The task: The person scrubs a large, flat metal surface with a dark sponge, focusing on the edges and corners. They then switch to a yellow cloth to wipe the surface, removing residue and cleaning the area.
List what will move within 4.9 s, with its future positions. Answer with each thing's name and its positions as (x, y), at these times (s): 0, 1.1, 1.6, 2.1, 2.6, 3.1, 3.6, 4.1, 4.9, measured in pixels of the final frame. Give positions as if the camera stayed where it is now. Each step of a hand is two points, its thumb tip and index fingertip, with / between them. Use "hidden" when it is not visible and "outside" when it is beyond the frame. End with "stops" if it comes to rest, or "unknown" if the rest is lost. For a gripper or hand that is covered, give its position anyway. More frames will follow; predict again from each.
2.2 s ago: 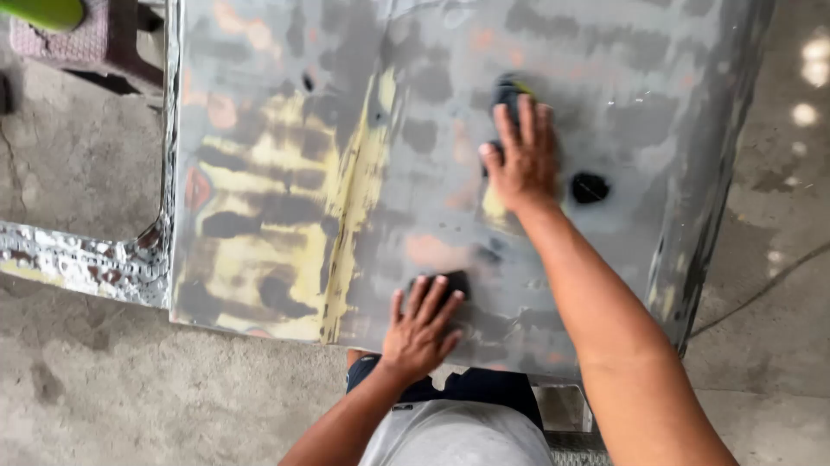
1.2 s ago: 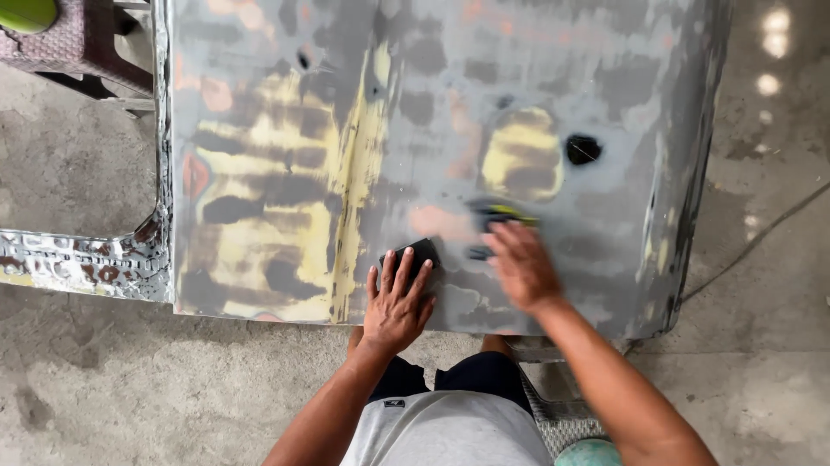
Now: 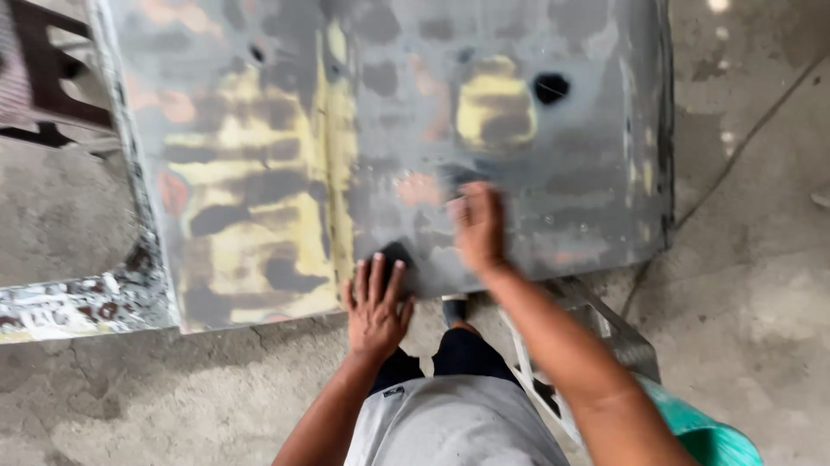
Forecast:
black sanding block: (388, 264) (390, 276) (457, 285) (422, 297) (378, 328) (145, 382) (202, 319) (192, 287) (170, 241)
dark gray and yellow cloth: (468, 192) (470, 266) (486, 132) (488, 239) (418, 242) (199, 312) (248, 157) (206, 113) (206, 175)
left hand: (414, 306)/(405, 267) (421, 304)/(399, 271) (465, 319)/(471, 284) (421, 327)/(433, 291) (371, 355)/(378, 320) (156, 400)/(129, 378) (206, 348)/(198, 317) (197, 319)/(186, 283) (178, 255)/(162, 236)
right hand: (457, 202)/(465, 191) (476, 286)/(462, 269) (471, 162)/(478, 123) (496, 272)/(485, 246) (407, 250)/(410, 236) (202, 346)/(178, 320) (238, 195)/(238, 148) (212, 149)/(195, 110) (217, 207)/(196, 176)

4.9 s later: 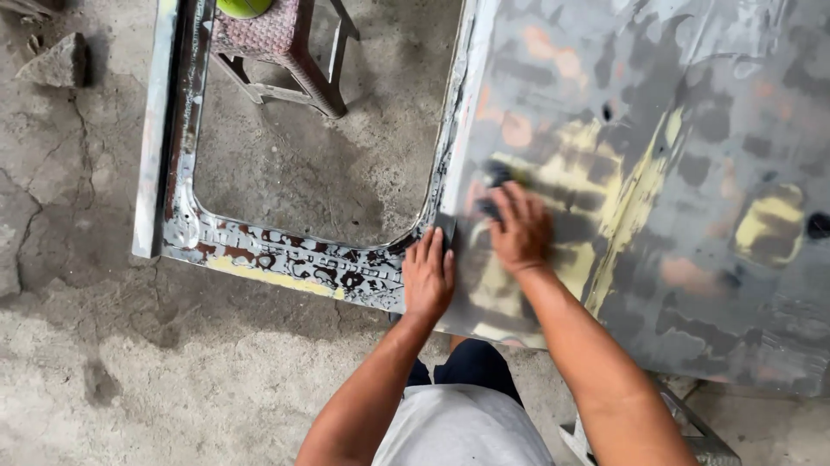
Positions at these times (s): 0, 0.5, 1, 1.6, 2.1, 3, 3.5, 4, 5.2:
black sanding block: (442, 237) (448, 204) (455, 170) (466, 124) (448, 190) (430, 260) (438, 214) (448, 178) (453, 134)
dark gray and yellow cloth: (501, 192) (542, 178) (531, 146) (529, 148) (528, 150) (522, 150) (495, 178) (492, 166) (514, 146)
left hand: (446, 253)/(434, 229) (452, 228)/(440, 199) (462, 190)/(450, 160) (472, 147)/(459, 116) (456, 208)/(445, 181) (433, 282)/(426, 250) (439, 229)/(433, 203) (452, 199)/(444, 172) (459, 155)/(448, 128)
right hand: (491, 221)/(495, 190) (515, 202)/(539, 171) (501, 176)/(524, 137) (501, 172)/(525, 138) (501, 175)/(525, 140) (497, 183)/(521, 146) (470, 208)/(486, 170) (482, 188)/(492, 152) (496, 170)/(508, 133)

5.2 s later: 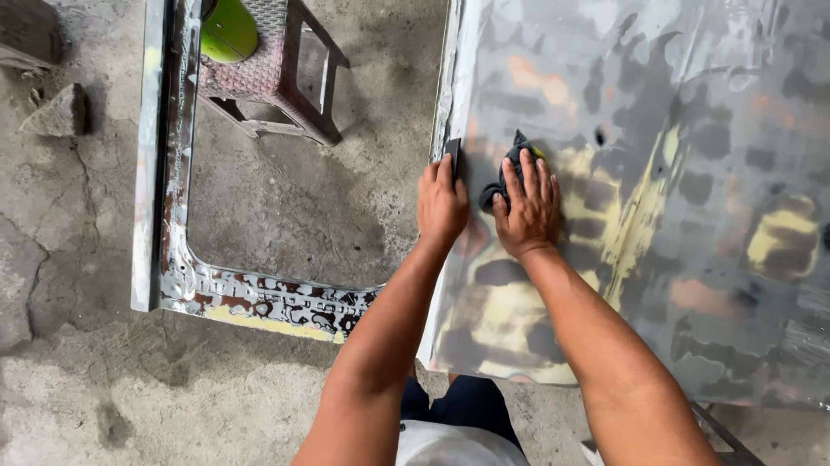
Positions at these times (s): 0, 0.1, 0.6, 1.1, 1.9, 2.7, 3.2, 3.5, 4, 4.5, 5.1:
black sanding block: (450, 162) (450, 177) (464, 99) (466, 68) (458, 134) (450, 179) (418, 271) (411, 249) (421, 248) (431, 206) (440, 158)
left hand: (457, 183)/(444, 156) (456, 200)/(444, 172) (473, 121)/(460, 93) (473, 94)/(461, 67) (464, 158)/(457, 128) (458, 199)/(446, 170) (416, 281)/(411, 262) (413, 256)/(405, 226) (419, 254)/(414, 230) (435, 210)/(425, 196) (445, 159)/(439, 149)

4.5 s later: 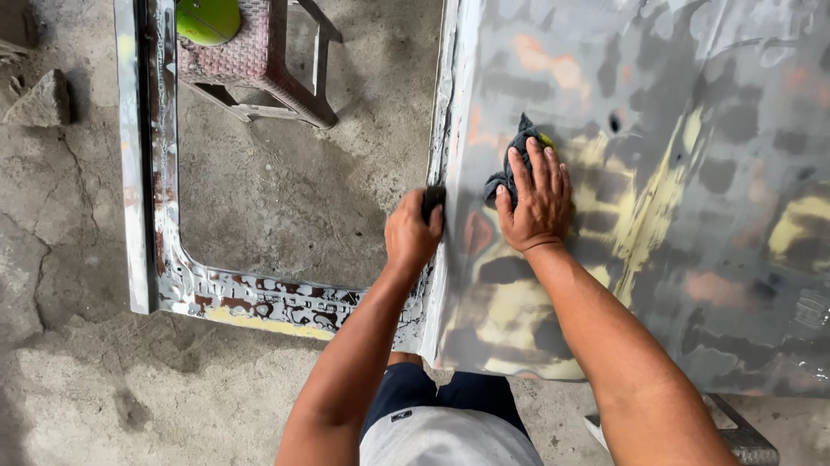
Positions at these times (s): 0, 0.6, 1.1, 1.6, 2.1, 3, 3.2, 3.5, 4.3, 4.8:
black sanding block: (432, 206) (440, 154) (439, 155) (425, 290) (403, 334) (387, 349) (402, 349) (447, 309) (459, 230) (466, 158)
dark gray and yellow cloth: (520, 160) (520, 161) (520, 161) (522, 167) (450, 275) (451, 333) (475, 338) (557, 254) (535, 158) (537, 125)
left hand: (437, 210)/(425, 195) (445, 155)/(439, 144) (446, 158)/(432, 151) (428, 295)/(419, 281) (412, 334)/(400, 326) (389, 346)/(379, 339) (407, 347)/(385, 332) (443, 319)/(434, 298) (465, 240)/(453, 217) (477, 163)/(464, 142)
right hand: (501, 190)/(513, 148) (504, 190)/(514, 149) (503, 193)/(514, 152) (502, 193)/(512, 153) (415, 296)/(424, 285) (427, 356)/(424, 344) (462, 354)/(447, 340) (530, 279)/(554, 250) (505, 188)/(522, 142) (508, 152)/(529, 104)

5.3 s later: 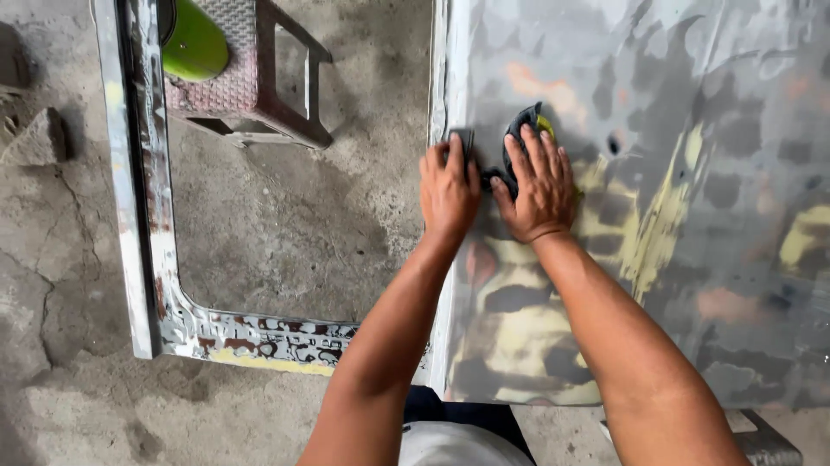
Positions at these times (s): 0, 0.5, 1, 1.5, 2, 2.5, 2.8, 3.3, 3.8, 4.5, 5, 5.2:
black sanding block: (460, 150) (468, 112) (456, 42) (457, 83) (455, 133) (452, 194) (454, 156) (429, 339) (400, 349) (393, 355) (316, 371) (335, 363)
dark gray and yellow cloth: (524, 149) (523, 142) (520, 138) (523, 141) (522, 143) (522, 138) (520, 147) (455, 143) (458, 259) (448, 361) (336, 364) (371, 346)
left hand: (469, 156)/(452, 127) (478, 124)/(461, 93) (471, 66)/(453, 37) (469, 94)/(453, 70) (465, 140)/(450, 115) (461, 206)/(445, 178) (462, 169)/(445, 142) (434, 354)/(425, 324) (401, 358)/(398, 344) (392, 356)/(387, 347) (315, 369)/(310, 364) (334, 362)/(331, 355)
right hand: (494, 174)/(508, 130) (493, 173)/(508, 127) (495, 171)/(510, 125) (495, 170)/(507, 125) (494, 173)/(506, 128) (494, 170)/(507, 125) (491, 178)/(506, 133) (432, 176)/(431, 142) (434, 278)/(431, 263) (425, 372)/(417, 364) (318, 370)/(304, 366) (358, 346)/(348, 343)

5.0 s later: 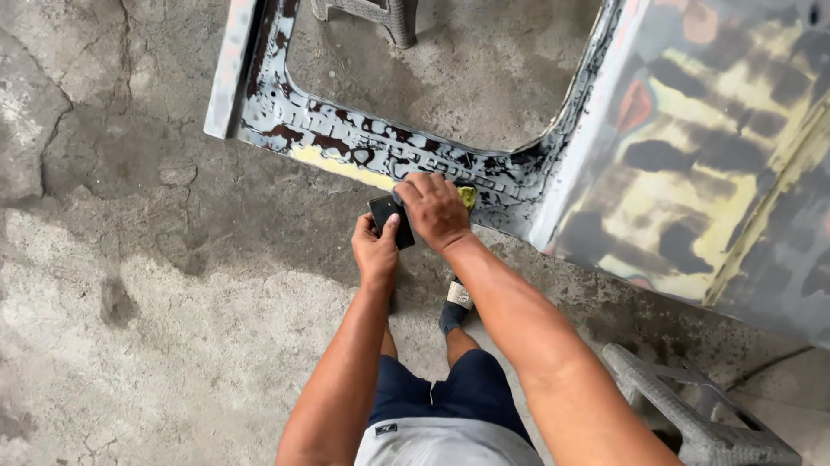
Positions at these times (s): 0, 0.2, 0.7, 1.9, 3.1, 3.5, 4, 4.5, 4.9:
black sanding block: (392, 221) (416, 216) (434, 213) (475, 221) (501, 233) (492, 229) (424, 204) (374, 188) (354, 177)
dark gray and yellow cloth: (437, 194) (480, 182) (541, 178) (540, 178) (547, 177) (544, 176) (544, 178) (552, 173) (462, 158)
left hand: (394, 216)/(387, 214) (418, 212)/(412, 209) (424, 203)/(422, 207) (476, 215)/(472, 218) (501, 227)/(491, 231) (490, 222)/(482, 227) (422, 195)/(424, 202) (375, 182)/(378, 186) (353, 165)/(357, 175)
right hand: (415, 197)/(405, 186) (466, 180)/(457, 175) (518, 181)/(532, 160) (515, 186)/(532, 164) (519, 188)/(532, 169) (520, 186)/(531, 168) (522, 188)/(531, 166) (529, 170)/(536, 153) (438, 169)/(446, 135)

